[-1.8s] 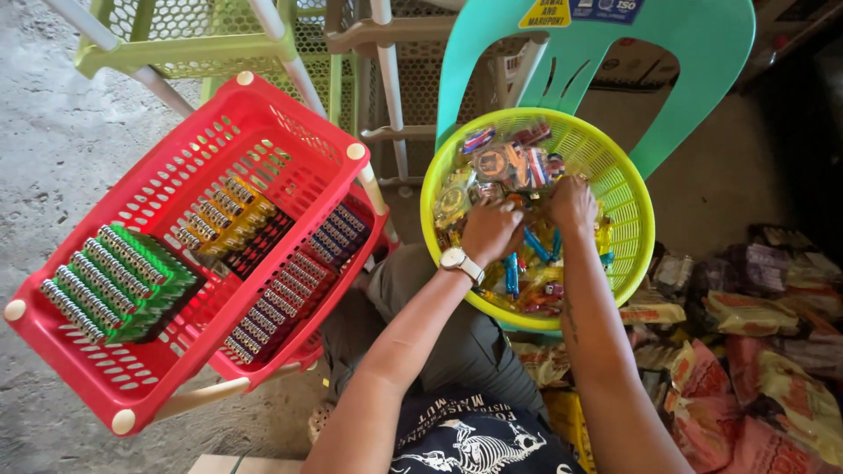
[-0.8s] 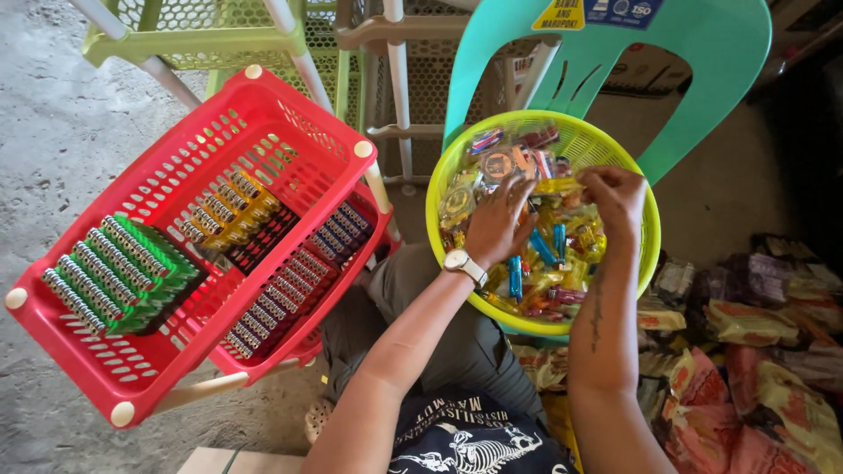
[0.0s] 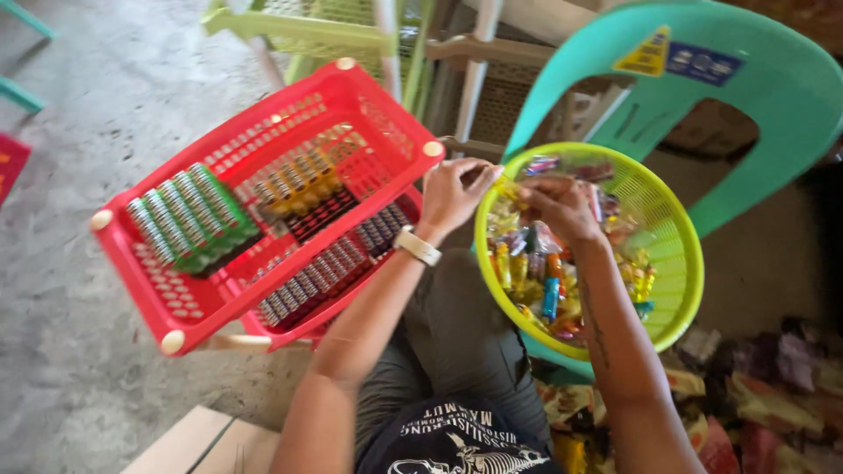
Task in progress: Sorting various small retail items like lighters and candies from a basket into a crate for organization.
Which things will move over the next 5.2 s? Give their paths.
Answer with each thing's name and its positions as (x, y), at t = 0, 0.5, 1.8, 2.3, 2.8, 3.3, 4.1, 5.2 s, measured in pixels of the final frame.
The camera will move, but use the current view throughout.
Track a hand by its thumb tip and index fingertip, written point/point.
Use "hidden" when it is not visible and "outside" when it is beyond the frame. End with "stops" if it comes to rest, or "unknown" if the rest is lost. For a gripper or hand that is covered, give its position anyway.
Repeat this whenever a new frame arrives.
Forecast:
yellow translucent lighter: (506, 190) (289, 210) (293, 217) hidden hidden hidden hidden hidden
yellow translucent lighter: hidden hidden hidden hidden (538, 261) (531, 269) (510, 243) (282, 222)
left hand: (499, 167)/(489, 165) (288, 188)/(289, 180) (288, 208)/(270, 190) (429, 228)/(427, 212) (529, 266)/(546, 246) (526, 260)/(542, 237) (511, 245)/(505, 224) (277, 235)/(273, 209)
right hand: (529, 188)/(523, 193) (292, 219)/(292, 200) (305, 214)/(292, 202) (477, 212)/(474, 203) (532, 273)/(535, 251) (527, 280)/(530, 249) (530, 256)/(521, 244) (292, 220)/(282, 200)

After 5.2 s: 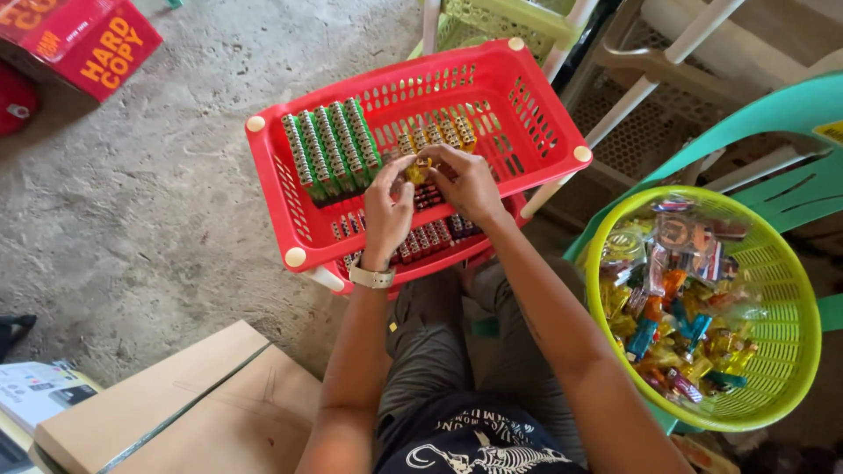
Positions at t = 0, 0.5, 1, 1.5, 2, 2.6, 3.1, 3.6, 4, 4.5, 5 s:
yellow translucent lighter: hidden hidden hidden hidden hidden hidden (656, 297) (669, 284) (669, 277) (669, 270) (538, 182)
left hand: (407, 183)/(411, 157) (410, 189)/(410, 163) (409, 187)/(407, 168) (414, 187)/(405, 161) (547, 213)/(555, 197) (635, 295)/(645, 293) (639, 307)/(651, 281) (659, 299)/(654, 260) (658, 288)/(641, 277) (646, 285)/(646, 262) (516, 208)/(523, 177)
right hand: (427, 173)/(425, 151) (426, 171)/(420, 157) (424, 174)/(416, 161) (427, 173)/(415, 163) (583, 210)/(583, 199) (608, 312)/(625, 304) (668, 294)/(672, 284) (699, 296)/(701, 284) (693, 293)/(696, 279) (667, 282)/(696, 258) (539, 189)/(561, 161)

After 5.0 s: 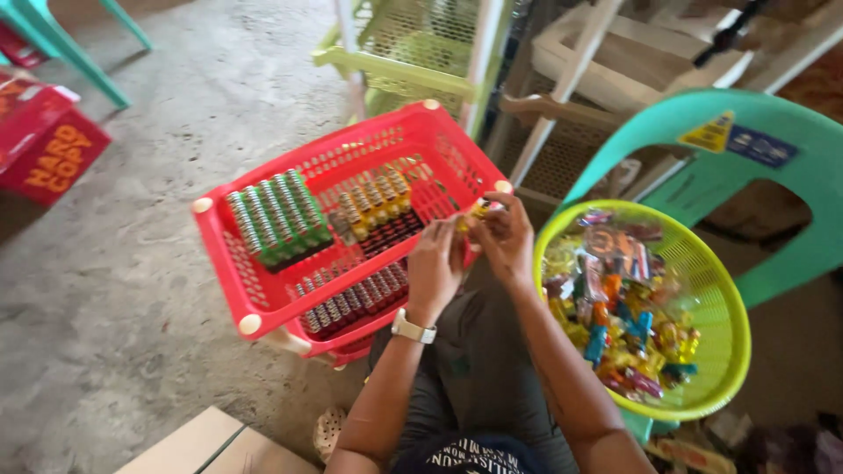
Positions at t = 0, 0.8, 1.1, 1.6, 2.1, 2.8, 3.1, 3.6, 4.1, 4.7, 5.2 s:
yellow translucent lighter: (472, 216) (365, 213) (365, 214) (366, 217) (364, 218) hidden hidden hidden hidden hidden hidden
yellow translucent lighter: hidden hidden hidden hidden hidden hidden hidden hidden hidden (604, 288) (586, 289)
left hand: (456, 242)/(456, 213) (371, 228)/(357, 212) (371, 230)/(354, 207) (372, 232)/(357, 211) (370, 233)/(356, 211) (347, 237)/(340, 201) (351, 237)/(359, 208) (564, 267)/(576, 253) (568, 298)/(568, 301) (588, 289)/(585, 278) (587, 273)/(583, 262)
right hand: (474, 222)/(488, 195) (365, 207)/(370, 188) (365, 210)/(370, 197) (365, 216)/(367, 206) (366, 219)/(364, 209) (396, 203)/(379, 190) (421, 204)/(413, 195) (588, 249)/(584, 240) (587, 316)/(583, 301) (626, 288)/(623, 281) (600, 296)/(594, 287)

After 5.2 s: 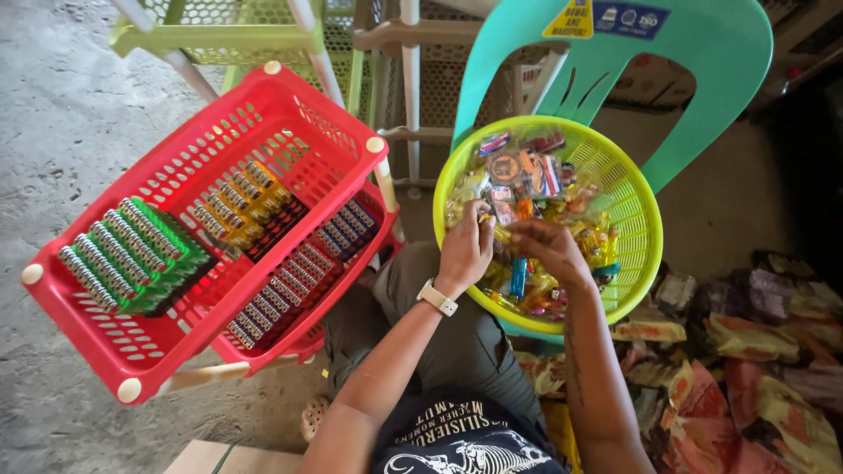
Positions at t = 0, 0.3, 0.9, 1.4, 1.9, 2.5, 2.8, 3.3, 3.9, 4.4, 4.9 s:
yellow translucent lighter: (499, 234) (473, 216) (311, 215) (263, 209) (245, 222) (249, 228) (249, 227) (247, 229) (246, 238) stops
left hand: (493, 219)/(486, 209) (471, 218)/(467, 199) (296, 241)/(286, 201) (262, 241)/(231, 190) (229, 252)/(221, 212) (242, 242)/(237, 219) stops
right hand: (517, 236)/(511, 227) (482, 242)/(478, 223) (330, 217)/(325, 210) (268, 196)/(262, 184) (266, 220)/(248, 187) (261, 223)/(246, 208) (262, 221)/(246, 204) (259, 224)/(242, 209) (239, 228)/(242, 217) (248, 224)/(242, 212) (243, 224)/(234, 214)

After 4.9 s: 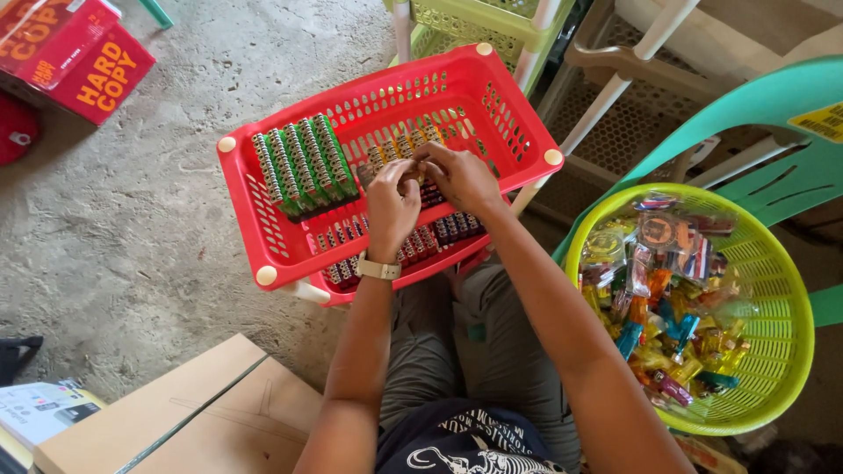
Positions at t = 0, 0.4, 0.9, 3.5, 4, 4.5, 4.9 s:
yellow translucent lighter: hidden hidden hidden hidden (638, 270) (624, 252) (539, 196)
left hand: (409, 179)/(409, 161) (410, 174)/(409, 159) (429, 179)/(423, 150) unknown
right hand: (422, 166)/(417, 153) (420, 162)/(416, 149) (432, 157)/(429, 145) (607, 280)/(605, 272) (658, 267)/(649, 259) (636, 273)/(625, 258) (539, 209)/(533, 206)

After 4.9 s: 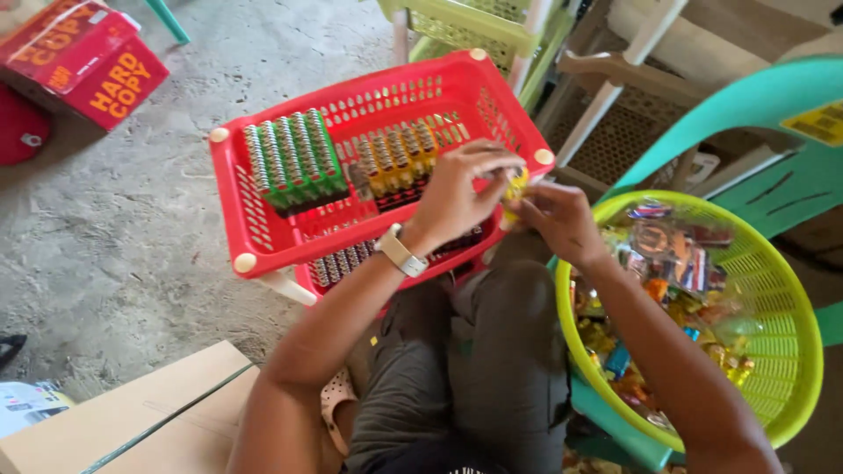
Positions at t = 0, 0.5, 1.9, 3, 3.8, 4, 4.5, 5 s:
yellow translucent lighter: (514, 191) (435, 145) (425, 151) hidden hidden hidden hidden hidden
yellow translucent lighter: hidden hidden hidden hidden hidden (720, 306) (722, 295) (730, 256)
left hand: (510, 176)/(521, 165) (416, 143)/(436, 133) (413, 149)/(422, 136) (699, 303)/(707, 299) (678, 299)/(693, 298) (678, 302)/(683, 297) (675, 301)/(682, 296) (691, 290)/(708, 275)
right hand: (517, 206)/(512, 204) (431, 159)/(435, 143) (459, 155)/(451, 143) (746, 285)/(747, 280) (740, 264)/(745, 263) (738, 279)/(743, 291) (735, 309)/(730, 284) (734, 278)/(747, 282)

